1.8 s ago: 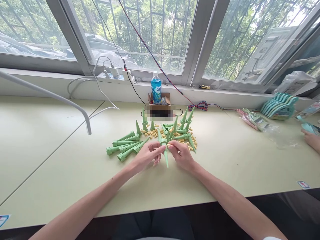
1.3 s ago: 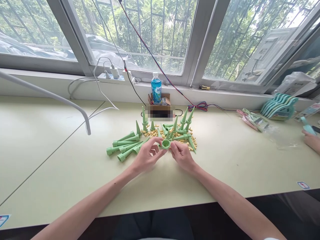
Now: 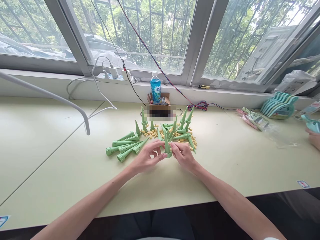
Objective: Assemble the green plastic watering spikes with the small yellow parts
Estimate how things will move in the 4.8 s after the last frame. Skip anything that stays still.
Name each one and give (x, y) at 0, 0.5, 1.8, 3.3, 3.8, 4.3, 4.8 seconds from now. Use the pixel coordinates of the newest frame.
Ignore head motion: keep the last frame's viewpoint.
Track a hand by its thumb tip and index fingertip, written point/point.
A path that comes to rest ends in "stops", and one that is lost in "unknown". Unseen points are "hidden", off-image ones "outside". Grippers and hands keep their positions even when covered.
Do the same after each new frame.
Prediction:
left hand: (168, 155)/(168, 149) (160, 139)/(158, 159) (168, 151)/(165, 149) (168, 155)/(170, 151) (163, 149)/(163, 144) (168, 149)/(160, 158) (168, 156)/(157, 160)
right hand: (172, 143)/(177, 156) (170, 143)/(172, 151) (169, 145)/(170, 153) (170, 145)/(176, 157) (170, 144)/(173, 154) (168, 146)/(169, 154) (169, 145)/(173, 156)

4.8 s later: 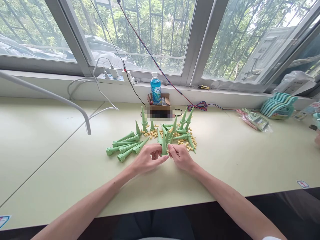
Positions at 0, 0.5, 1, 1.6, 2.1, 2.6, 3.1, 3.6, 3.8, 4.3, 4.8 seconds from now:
left hand: (168, 156)/(157, 160) (161, 140)/(157, 158) (164, 145)/(162, 156) (166, 153)/(166, 148) (163, 148)/(162, 144) (166, 148)/(161, 157) (168, 156)/(159, 159) (159, 139)/(158, 153) (166, 144)/(163, 161) (169, 155)/(162, 156) (163, 144)/(159, 145)
right hand: (169, 145)/(173, 156) (170, 143)/(171, 152) (169, 146)/(169, 152) (170, 143)/(173, 155) (172, 143)/(172, 153) (168, 147)/(168, 153) (168, 145)/(175, 157) (170, 143)/(172, 153) (170, 144)/(172, 153) (170, 142)/(174, 156) (171, 143)/(172, 153)

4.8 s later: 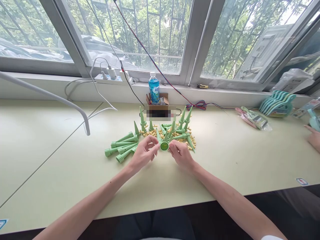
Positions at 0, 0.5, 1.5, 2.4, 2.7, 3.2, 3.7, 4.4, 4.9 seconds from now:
small yellow valve body: hidden (166, 148) (166, 149) (165, 149) (165, 149) (165, 149) (165, 149) (166, 150) (166, 155)
left hand: (162, 144)/(158, 145) (165, 147)/(162, 151) (165, 150)/(166, 151) (167, 149)/(166, 154) (165, 149)/(162, 152) (166, 148)/(163, 151) (166, 150)/(161, 154) (166, 149)/(169, 151) (167, 151)/(173, 152)
right hand: (170, 143)/(171, 153) (167, 147)/(168, 153) (167, 144)/(170, 155) (166, 149)/(172, 159) (165, 151)/(174, 159) (165, 151)/(174, 158) (167, 147)/(173, 156) (166, 152)/(172, 160) (161, 157)/(172, 161)

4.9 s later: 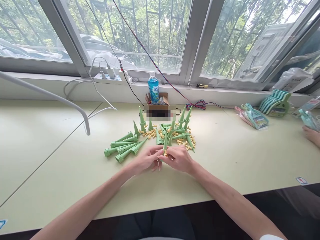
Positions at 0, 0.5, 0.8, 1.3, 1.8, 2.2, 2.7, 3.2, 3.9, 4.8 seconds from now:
green plastic watering spike: (165, 147) (165, 148) (165, 148) (161, 147) (163, 146) (162, 146) (160, 149) (160, 146) (160, 150) (157, 149)
small yellow valve screw: hidden hidden hidden hidden hidden hidden (177, 135) (172, 139) (165, 152) (165, 150)
left hand: (166, 151)/(172, 152) (166, 151)/(172, 153) (166, 152)/(172, 154) (164, 147)/(164, 149) (163, 150)/(161, 151) (162, 150)/(162, 151) (165, 154)/(163, 147) (166, 155)/(164, 150) (166, 154)/(164, 156) (164, 153)/(163, 153)
right hand: (160, 157)/(171, 161) (162, 155)/(169, 161) (162, 155)/(170, 161) (173, 143)/(177, 151) (179, 141)/(179, 142) (179, 142)/(179, 143) (177, 136)/(177, 139) (176, 139)/(174, 141) (166, 154)/(165, 154) (171, 147)/(171, 148)

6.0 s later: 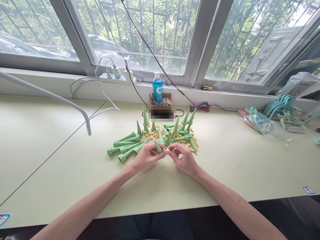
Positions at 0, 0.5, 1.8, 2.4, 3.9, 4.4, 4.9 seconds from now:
left hand: (168, 153)/(166, 153) (168, 153)/(166, 153) (168, 155)/(167, 155) (167, 155)/(167, 155) (167, 157)/(166, 158) (166, 157)/(166, 157) (166, 157)/(166, 159)
right hand: (168, 151)/(167, 152) (168, 151)/(168, 154) (167, 153)/(170, 158) (167, 154)/(168, 155) (168, 154)/(172, 161) (167, 155)/(168, 159) (167, 155)/(174, 162)

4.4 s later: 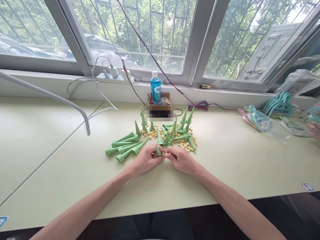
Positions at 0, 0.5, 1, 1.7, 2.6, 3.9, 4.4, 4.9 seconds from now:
left hand: (165, 157)/(165, 157) (165, 157)/(165, 159) (166, 154)/(165, 155) (165, 151)/(165, 149) (165, 154)/(167, 155) (168, 156)/(168, 158) (167, 155)/(166, 160) (165, 158)/(165, 159)
right hand: (167, 155)/(167, 158) (166, 154)/(173, 161) (167, 151)/(173, 158) (168, 147)/(176, 156) (167, 153)/(169, 157) (167, 153)/(169, 159) (167, 154)/(168, 159) (168, 151)/(173, 159)

